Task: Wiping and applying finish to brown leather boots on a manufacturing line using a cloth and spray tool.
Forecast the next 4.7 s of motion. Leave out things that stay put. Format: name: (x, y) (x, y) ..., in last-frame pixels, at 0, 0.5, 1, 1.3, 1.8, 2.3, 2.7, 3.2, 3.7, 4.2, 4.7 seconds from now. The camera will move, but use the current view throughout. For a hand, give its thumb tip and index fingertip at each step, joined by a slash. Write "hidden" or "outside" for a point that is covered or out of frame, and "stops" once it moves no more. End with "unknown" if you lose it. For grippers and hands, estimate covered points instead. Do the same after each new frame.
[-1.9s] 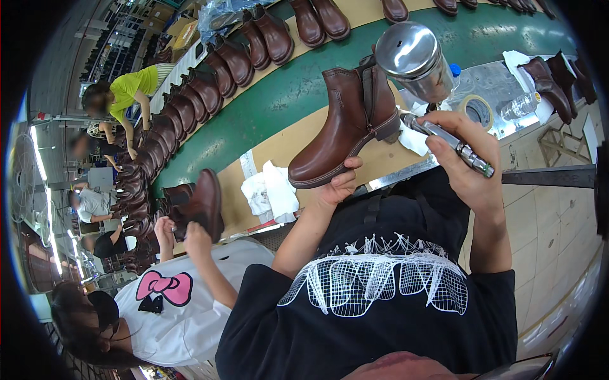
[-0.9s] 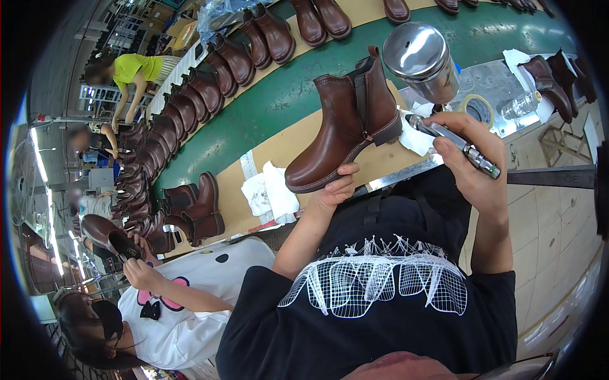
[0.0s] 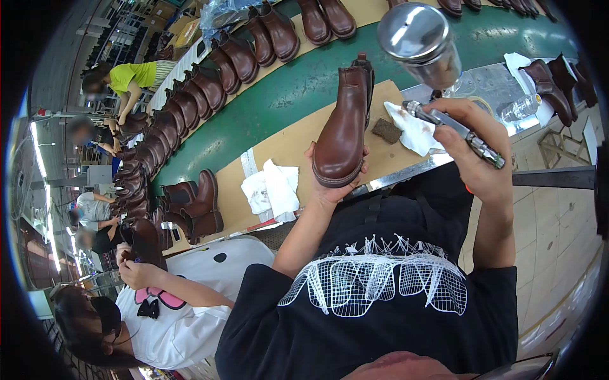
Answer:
metal spray gun with cup: (435, 95) (429, 105) (423, 133) (437, 121) (450, 107) (442, 127) (420, 144) (437, 116) (451, 102) (441, 97) (436, 100)
brown leather ankle boot: (344, 128) (342, 128) (343, 126) (349, 131) (351, 122) (348, 115) (342, 106) (358, 86) (374, 11) (381, 0) (381, 0)
brown leather ankle boot: (338, 17) (338, 17) (338, 17) (338, 17) (338, 17) (338, 17) (338, 17) (338, 17) (338, 17) (338, 17) (340, 5)
left hand: (314, 141)/(358, 133) (312, 141)/(356, 137) (324, 143)/(354, 138) (315, 151)/(358, 135) (341, 168)/(350, 140) (357, 172)/(344, 134) (372, 168)/(345, 123) (376, 144)/(347, 107) (352, 26)/(375, 23) (360, 29)/(363, 40) (346, 6)/(352, 15)
right hand: (438, 127)/(436, 109) (429, 140)/(430, 123) (424, 163)/(423, 148) (436, 155)/(431, 138) (445, 139)/(445, 123) (436, 166)/(440, 146) (419, 186)/(423, 161) (433, 156)/(433, 132) (459, 127)/(448, 116) (447, 116)/(437, 115) (440, 119)/(432, 119)

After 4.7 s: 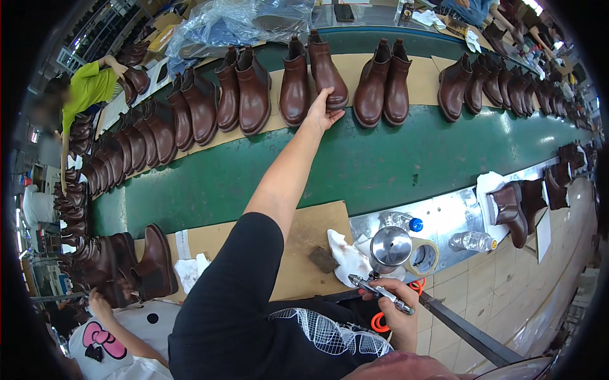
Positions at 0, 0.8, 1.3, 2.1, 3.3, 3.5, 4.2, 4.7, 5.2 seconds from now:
metal spray gun with cup: (384, 270) (395, 328) (350, 363) (335, 366) (320, 359) (335, 358) (373, 345) (355, 362) (321, 362)
brown leather ankle boot: (326, 74) (288, 165) (273, 233) (274, 233) (269, 233) (275, 236) (274, 240) (272, 259) (264, 262)
left hand: (332, 87)/(335, 95) (279, 238)/(298, 207) (290, 299)/(271, 271) (293, 305)/(275, 277) (290, 309)/(272, 274) (291, 311)/(272, 277) (253, 294)/(271, 270) (249, 290)/(284, 290) (247, 286)/(286, 293)
right hand: (380, 299)/(374, 285) (383, 352)/(383, 336) (338, 375)/(341, 364) (327, 379)/(333, 370) (314, 373)/(318, 365) (324, 372)/(329, 363) (363, 360)/(366, 343) (341, 373)/(347, 363) (318, 379)/(322, 368)

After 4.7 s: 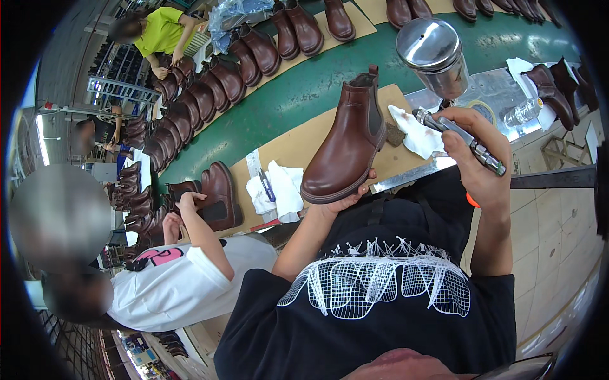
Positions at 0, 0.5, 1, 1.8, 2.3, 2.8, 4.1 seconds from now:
metal spray gun with cup: (446, 103) (418, 142) (423, 150) (442, 128) (450, 100) (424, 129) (449, 120)
brown leather ankle boot: (346, 141) (340, 147) (338, 143) (349, 151) (350, 148) (342, 145) (355, 130)
left hand: (329, 151)/(364, 147) (326, 151)/(366, 149) (321, 149)/(368, 150) (325, 160)/(360, 161) (324, 158)/(357, 157) (326, 150)/(356, 150) (335, 150)/(357, 146)
right hand: (442, 134)/(442, 118) (422, 180)/(422, 162) (425, 182)/(424, 167) (439, 158)/(442, 147) (444, 126)/(446, 113) (424, 164)/(426, 146) (447, 147)/(447, 134)

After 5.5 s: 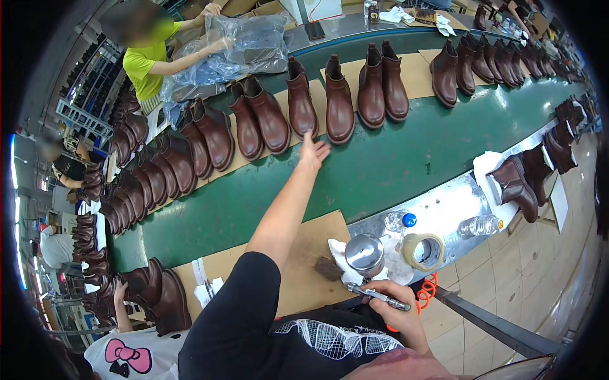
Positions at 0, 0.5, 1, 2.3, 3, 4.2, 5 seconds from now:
metal spray gun with cup: (367, 277) (362, 275) (375, 300) (322, 372) (301, 375) (325, 356) (366, 345)
brown leather ankle boot: (302, 102) (303, 94) (249, 70) (274, 237) (279, 242) (272, 241) (278, 256)
left hand: (311, 126)/(318, 137) (302, 108)/(311, 117) (221, 136)/(264, 119) (302, 319)/(277, 285) (310, 320)/(285, 288) (305, 327)/(282, 293) (242, 323)/(278, 300)
right hand: (370, 302)/(367, 288) (364, 302)/(361, 289) (372, 327)/(370, 314) outside/(321, 371) outside/(304, 374) (325, 372)/(323, 359) (356, 359)/(358, 343)

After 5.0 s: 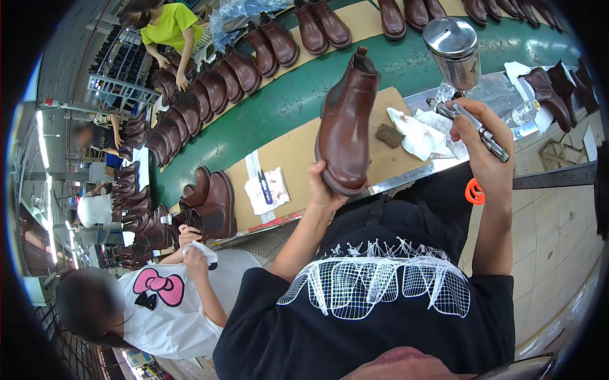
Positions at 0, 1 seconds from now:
metal spray gun with cup: (460, 93) (431, 111)
left hand: (316, 160)/(353, 144) (315, 156)/(349, 158)
right hand: (456, 117)/(452, 105) (429, 141)/(431, 128)

